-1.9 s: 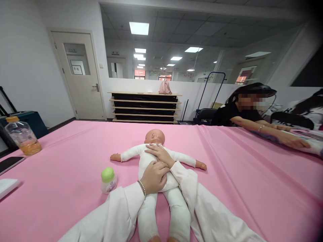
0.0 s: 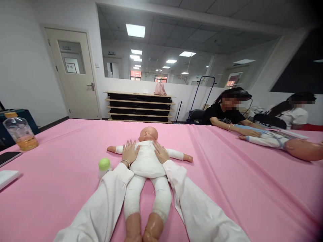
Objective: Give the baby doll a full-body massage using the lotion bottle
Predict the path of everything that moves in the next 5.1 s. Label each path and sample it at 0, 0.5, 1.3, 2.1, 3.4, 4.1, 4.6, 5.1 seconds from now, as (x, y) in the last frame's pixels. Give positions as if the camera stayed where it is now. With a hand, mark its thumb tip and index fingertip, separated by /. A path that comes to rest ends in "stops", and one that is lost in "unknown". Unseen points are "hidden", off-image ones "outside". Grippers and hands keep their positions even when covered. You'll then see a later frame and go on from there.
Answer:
left hand: (139, 146)/(135, 141) (129, 146)/(125, 141) (133, 147)/(134, 143) (126, 144)/(123, 137) (146, 165)/(148, 161) (139, 191)/(145, 190) (140, 195)/(148, 191) (137, 195)/(145, 193)
right hand: (154, 150)/(152, 142) (164, 151)/(167, 146) (163, 151)/(163, 147) (168, 151)/(167, 143) (153, 171)/(152, 162) (158, 186)/(153, 186) (159, 185)/(152, 181) (161, 202)/(151, 191)

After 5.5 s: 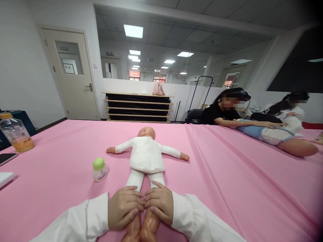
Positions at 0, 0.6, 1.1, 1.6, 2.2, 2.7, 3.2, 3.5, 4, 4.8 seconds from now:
left hand: (137, 210)/(146, 211) (136, 194)/(144, 195) (137, 196)/(145, 192) (136, 206)/(143, 209) (140, 234)/(144, 235) (136, 200)/(144, 199) (129, 181)/(130, 177) (129, 181)/(131, 178) (127, 183)/(128, 180) (124, 185)/(130, 178)
right hand: (150, 209)/(142, 208) (152, 198)/(146, 197) (153, 199)/(145, 190) (151, 229)/(139, 212) (152, 231)/(144, 218) (155, 197)/(147, 187) (154, 196)/(146, 195) (154, 191)/(148, 190) (163, 176)/(158, 171) (165, 175)/(160, 171)

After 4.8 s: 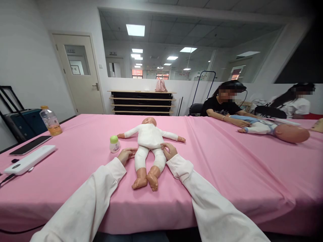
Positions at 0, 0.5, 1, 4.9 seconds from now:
left hand: (134, 154)/(138, 150) (134, 154)/(137, 149) (128, 149)/(129, 146) unknown
right hand: (165, 148)/(160, 145) (165, 149)/(160, 145) (164, 149)/(159, 146) (175, 157)/(166, 161)

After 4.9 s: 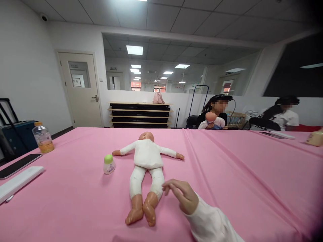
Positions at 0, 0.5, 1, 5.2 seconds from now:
right hand: (172, 186)/(164, 189) (150, 179)/(145, 182) (153, 141)/(152, 138) unknown

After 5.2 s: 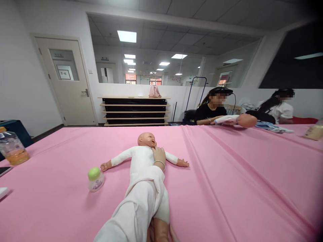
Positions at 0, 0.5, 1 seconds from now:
left hand: (171, 153)/(169, 148) (170, 157)/(168, 144) (125, 191)/(132, 190)

